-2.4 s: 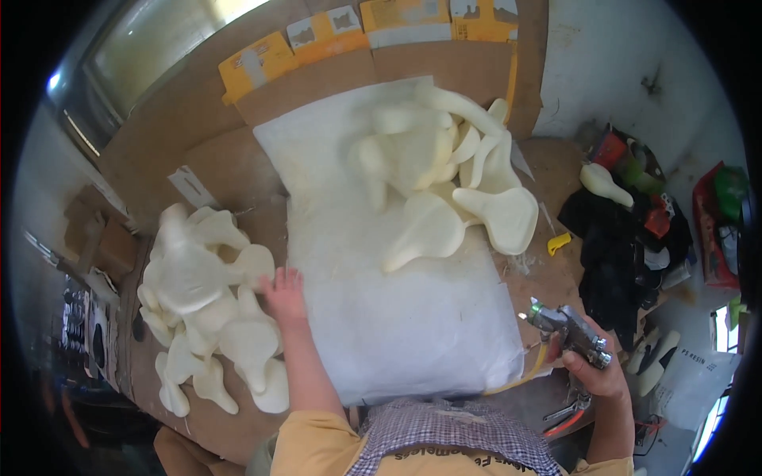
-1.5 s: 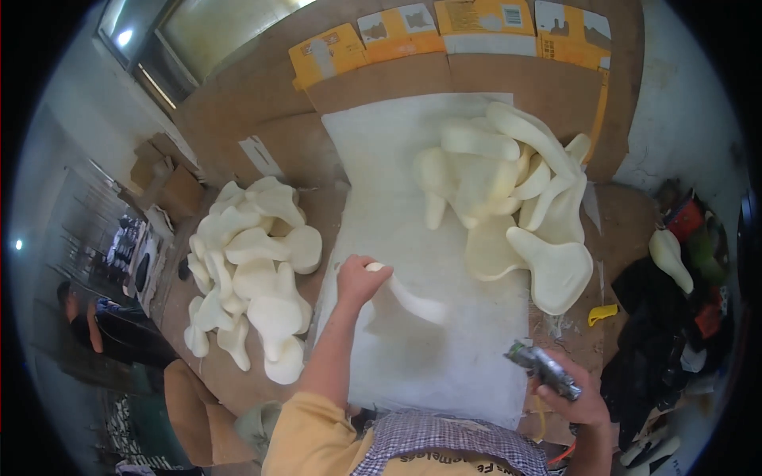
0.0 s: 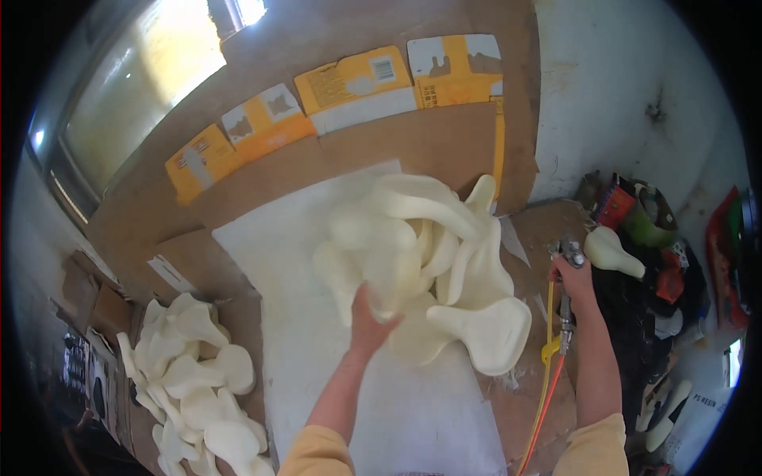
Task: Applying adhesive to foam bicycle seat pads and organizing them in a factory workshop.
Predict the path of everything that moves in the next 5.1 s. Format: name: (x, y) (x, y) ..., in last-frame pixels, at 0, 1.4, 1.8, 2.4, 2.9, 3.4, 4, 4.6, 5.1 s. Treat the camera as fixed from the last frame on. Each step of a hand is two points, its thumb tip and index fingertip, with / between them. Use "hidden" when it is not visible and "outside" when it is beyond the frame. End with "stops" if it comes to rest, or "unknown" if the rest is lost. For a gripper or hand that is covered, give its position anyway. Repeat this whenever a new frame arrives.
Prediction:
metal spray gun: (569, 264) (426, 440) (415, 454) (415, 454) (415, 454) (426, 438) (424, 446) outside outside
white foam seat pad: (612, 251) (612, 251) (612, 251) (601, 227) (365, 408) (352, 429) outside outside outside
white foam seat pad: hidden (349, 431) (347, 434) (352, 436) (376, 454) stops
white foam seat pad: (387, 259) (349, 370) stops
left hand: (396, 312)/(361, 284) (310, 439)/(312, 434) (310, 437)/(306, 435) (317, 435)/(299, 431) (319, 468)/(314, 459) (344, 425)/(338, 406) (317, 461)/(315, 453) (337, 453)/(329, 441) (330, 446)/(321, 432)
right hand: (555, 255)/(555, 264) (439, 452)/(422, 428) (614, 298)/(624, 280) (618, 239)/(622, 224) (429, 379)/(435, 352) (443, 463)/(432, 445) (443, 469)/(432, 447) outside outside

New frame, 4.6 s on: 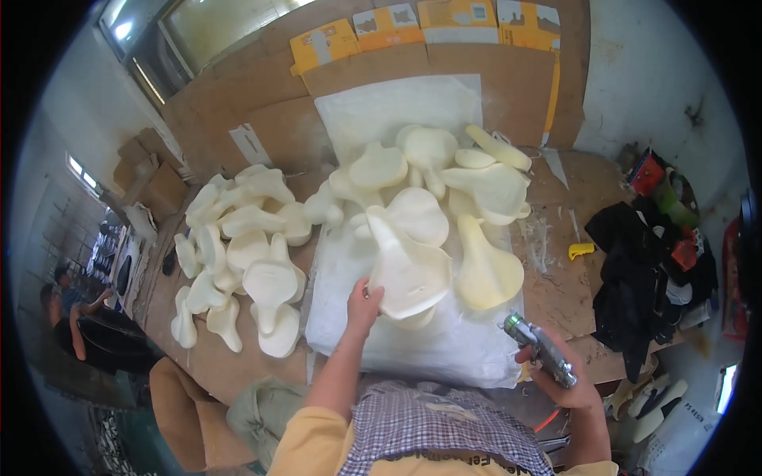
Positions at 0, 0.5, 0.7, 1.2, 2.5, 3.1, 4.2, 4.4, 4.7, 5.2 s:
metal spray gun: (538, 349) (539, 337) (528, 344) (516, 339) (447, 305) (393, 296) (390, 228) (381, 220) (367, 217) (360, 259)
white foam seat pad: (407, 271) (385, 265) (379, 261) (197, 220) hidden hidden hidden hidden hidden hidden
white foam seat pad: (414, 319) (414, 319) (414, 319) (430, 298) (174, 242) (174, 242) hidden hidden hidden hidden
white foam seat pad: (414, 214) (414, 214) (414, 214) (414, 214) (365, 237) (324, 279) (282, 182) (263, 170) stops
white foam seat pad: (323, 206) (323, 206) (323, 206) (323, 206) (323, 206) (323, 206) (323, 206) (319, 198) (302, 186) (300, 232)
left hand: (381, 288)/(374, 280) (372, 288)/(366, 275) (364, 284)/(357, 274) (400, 313)/(396, 302) (379, 205)/(365, 192) (313, 301)/(317, 298) (279, 223)/(280, 219) (331, 238)/(324, 216) (307, 212)/(302, 199) (299, 260)/(293, 239)
right hand: (535, 376)/(537, 329) (528, 369)/(526, 325) (529, 369)/(523, 330) (511, 366)/(506, 327) (440, 328)/(449, 290) (392, 321)/(391, 281) (379, 252)/(392, 218) (371, 237)/(385, 214) (358, 234)/(369, 211) (352, 280)/(359, 250)

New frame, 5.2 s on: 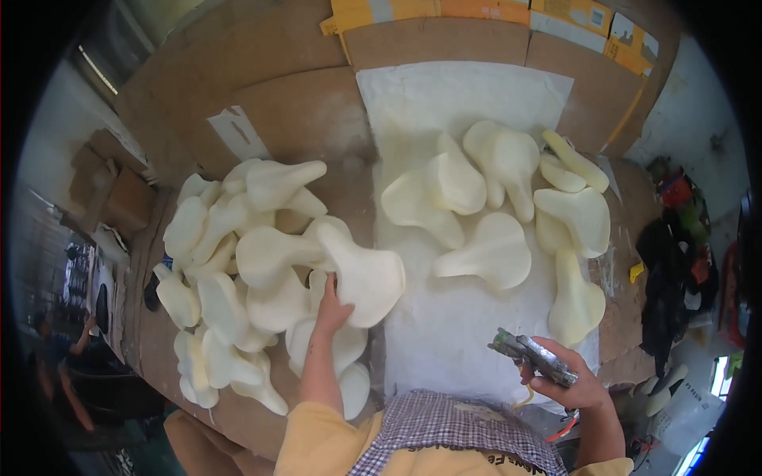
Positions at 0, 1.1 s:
metal spray gun: (533, 357) (627, 281)
left hand: (354, 304)/(334, 273) (417, 195)/(407, 172)
right hand: (529, 385)/(526, 344) (623, 308)/(620, 265)

